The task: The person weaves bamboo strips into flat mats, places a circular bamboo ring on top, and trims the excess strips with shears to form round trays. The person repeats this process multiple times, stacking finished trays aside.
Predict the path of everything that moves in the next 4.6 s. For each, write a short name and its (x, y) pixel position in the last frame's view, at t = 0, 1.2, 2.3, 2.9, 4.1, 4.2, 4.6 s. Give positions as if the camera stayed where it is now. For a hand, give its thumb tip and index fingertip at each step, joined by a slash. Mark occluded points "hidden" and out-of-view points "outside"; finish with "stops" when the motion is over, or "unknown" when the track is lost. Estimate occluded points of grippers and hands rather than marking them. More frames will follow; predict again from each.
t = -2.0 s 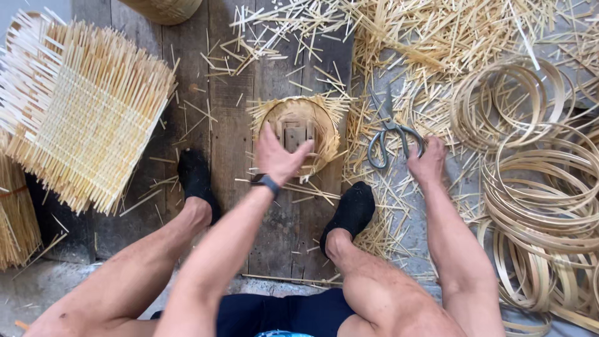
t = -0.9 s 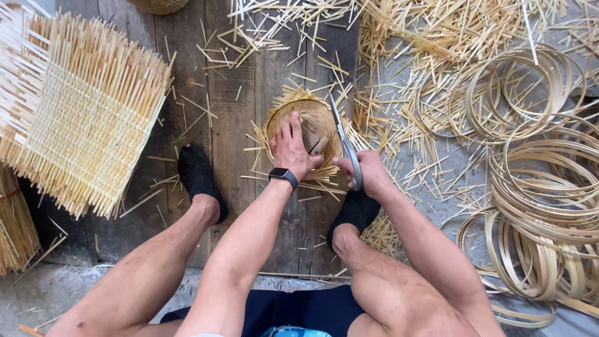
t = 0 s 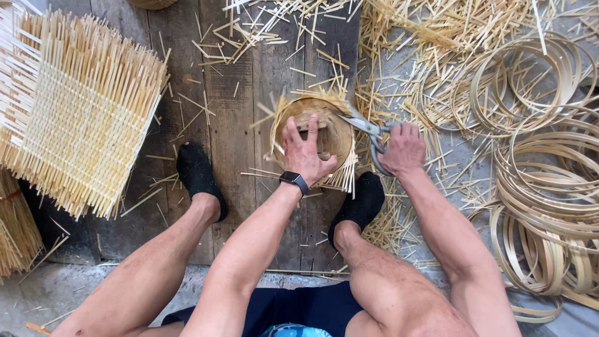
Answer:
left hand: (333, 158)/(314, 113) (342, 147)/(313, 114) (325, 174)/(330, 137) (331, 166)/(300, 119) (337, 155)/(316, 118) (335, 157)/(320, 119) (330, 171)/(334, 135)
right hand: (379, 142)/(395, 135) (385, 138)/(402, 131) (380, 140)/(396, 137) (381, 146)/(393, 138) (381, 139)/(394, 130) (384, 136)/(397, 133) (388, 133)/(401, 128)

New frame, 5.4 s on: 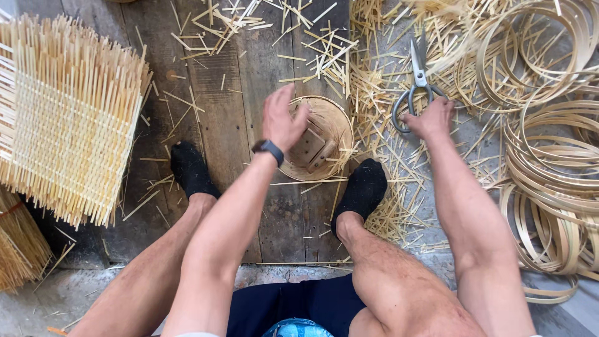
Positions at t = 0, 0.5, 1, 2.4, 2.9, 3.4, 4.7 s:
round wooden mold with handle: (314, 140) (314, 140) (317, 147) (344, 127) (357, 136) (399, 131) (403, 136)
round woven bamboo tray: (313, 138) (316, 142) (318, 145) (333, 112) (294, 118) (276, 121) hidden
left hand: (309, 110)/(299, 90) (321, 100)/(317, 96) (283, 136)/(278, 131) (321, 133)/(311, 113) (252, 99)/(265, 113) (312, 133)/(292, 111) unknown
right hand: (401, 113)/(418, 109) (347, 131)/(351, 131) (352, 149)/(355, 151) (330, 149)/(360, 110) (370, 150)/(374, 116) (396, 139)/(429, 122) (406, 149)/(440, 124)

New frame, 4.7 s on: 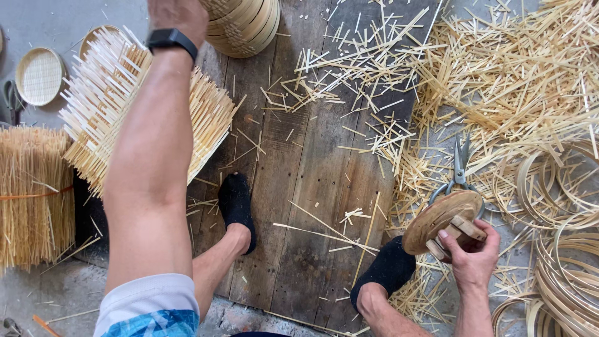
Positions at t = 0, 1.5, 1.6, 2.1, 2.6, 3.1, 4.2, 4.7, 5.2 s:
round wooden mold with handle: (445, 223) (351, 180) (351, 180) hidden hidden hidden hidden hidden hidden
woven bamboo mat: (131, 112) (127, 113) (209, 123) (361, 183) (358, 181) (348, 174) (369, 183) stops
thin bamboo ring: hidden hidden hidden hidden hidden (578, 185) (412, 238) (377, 187) (362, 183)
right hand: (443, 234)/(476, 220) (405, 208)/(396, 205) (415, 207)/(401, 203) (406, 206)/(406, 194) (411, 197)/(408, 189) (546, 228)/(581, 224) (528, 220)/(498, 245) (442, 208)/(446, 197) (406, 193)/(411, 184)

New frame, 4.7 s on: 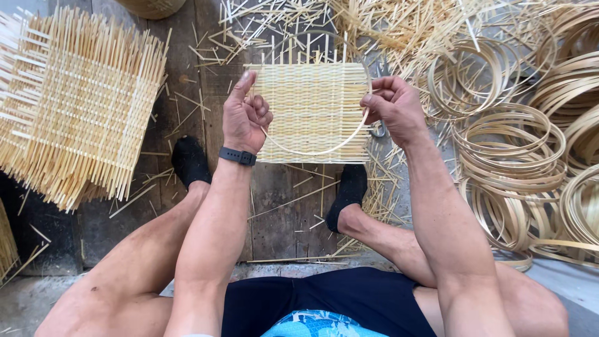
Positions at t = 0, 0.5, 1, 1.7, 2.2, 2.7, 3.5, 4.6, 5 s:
woven bamboo mat: (309, 110) (309, 110) (309, 110) (309, 110) (309, 110) (310, 97) (306, 113) (307, 124) (332, 91)
thin bamboo ring: (310, 94) (301, 117) (300, 117) (303, 116) (301, 119) (308, 106) (306, 116) (307, 126) (330, 95)
left hand: (249, 81)/(255, 83) (262, 119)/(259, 112) (259, 117)/(257, 112) (263, 118)/(257, 113) (266, 111)/(260, 104) (299, 68)/(298, 66) (297, 73)/(292, 84) (276, 98)/(260, 87) (311, 108)/(313, 94)
right hand: (365, 95)/(366, 88) (340, 116)/(342, 107) (339, 114)/(341, 108) (342, 116)/(342, 112) (321, 123)/(329, 104) (282, 152)/(281, 120) (313, 72)/(311, 74) (339, 67)/(340, 66) (454, 138)/(458, 135)

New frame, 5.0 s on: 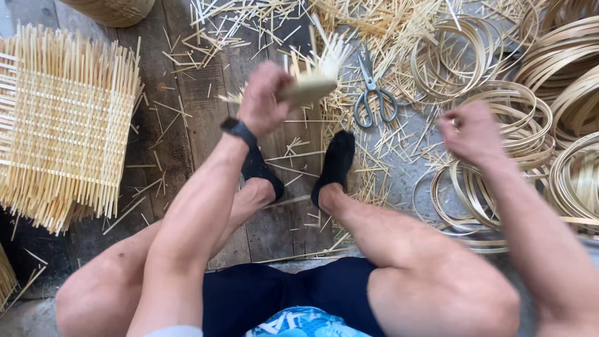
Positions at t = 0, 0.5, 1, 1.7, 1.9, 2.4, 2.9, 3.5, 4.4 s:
large gray metal shears: (371, 85) (367, 96) (371, 125) (348, 130) (338, 127) (330, 116) (328, 116) (337, 119) (330, 117)
round wooden mold with handle: (304, 90) (278, 132) (284, 123) (280, 132) (285, 133) (290, 131) (288, 134) (286, 134) (282, 133)
woven bamboo mat: (304, 86) (281, 132) (285, 124) (280, 133) (286, 135) (291, 133) (288, 135) (285, 134) (281, 134)
thin bamboo ring: (304, 90) (280, 133) (284, 125) (280, 134) (285, 135) (290, 133) (288, 135) (285, 135) (281, 134)
left hand: (287, 104)/(286, 90) (287, 154)/(259, 126) (300, 148)/(279, 101) (292, 152)/(272, 112) (296, 157)/(280, 113) (294, 159)/(289, 111) (280, 156)/(297, 114) (294, 160)/(277, 112) (297, 149)/(264, 110)
right hand: (435, 123)/(441, 119) (365, 132)/(379, 118) (359, 141)/(368, 143) (335, 145)/(344, 150) (340, 144)/(356, 133) (342, 126)/(355, 120) (346, 124)/(354, 119) (348, 126)/(357, 121) (347, 126)/(355, 116)

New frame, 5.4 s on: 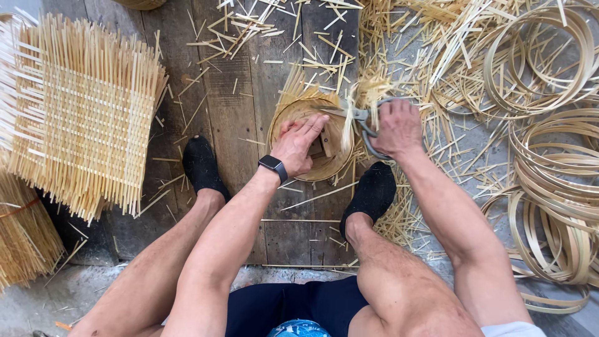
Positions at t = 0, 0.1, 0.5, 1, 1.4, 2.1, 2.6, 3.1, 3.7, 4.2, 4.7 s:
large gray metal shears: (361, 114) (363, 115) (360, 113) (369, 116) (365, 116) (397, 96) (419, 167) (442, 72) (426, 92) stops
round wooden mold with handle: (313, 139) (311, 139) (312, 136) (310, 136) (310, 142) (313, 146) (313, 146) (313, 146) (313, 146) (313, 146) (321, 149)
woven bamboo mat: (313, 139) (311, 139) (312, 136) (309, 136) (310, 142) (310, 142) (310, 142) (310, 142) (323, 142) (318, 147) (323, 152)
thin bamboo ring: (313, 139) (311, 139) (312, 136) (309, 136) (310, 142) (310, 142) (310, 142) (310, 142) (323, 142) (318, 147) (323, 152)
bunch of bamboo offcuts: hidden hidden hidden (331, 181) (331, 181) (342, 159) (348, 168) hidden hidden hidden hidden
left hand: (304, 157)/(325, 114) (306, 158)/(320, 113) (327, 154)/(294, 109) (318, 165)/(314, 111) (305, 169)/(327, 120) (320, 186)/(345, 159) (319, 193)/(329, 178) (408, 17)/(399, 8) (345, 109)/(338, 103) (292, 108)/(288, 108) (288, 130)/(286, 130)
right hand: (373, 127)/(393, 118) (377, 124)/(392, 120) (382, 128)/(391, 116) (384, 124)/(393, 118) (384, 123)/(392, 114) (395, 114)/(412, 116) (419, 181)/(425, 176) (426, 99)/(445, 109) (356, 143)/(357, 143) (352, 157)/(362, 151) (362, 155)/(363, 150)

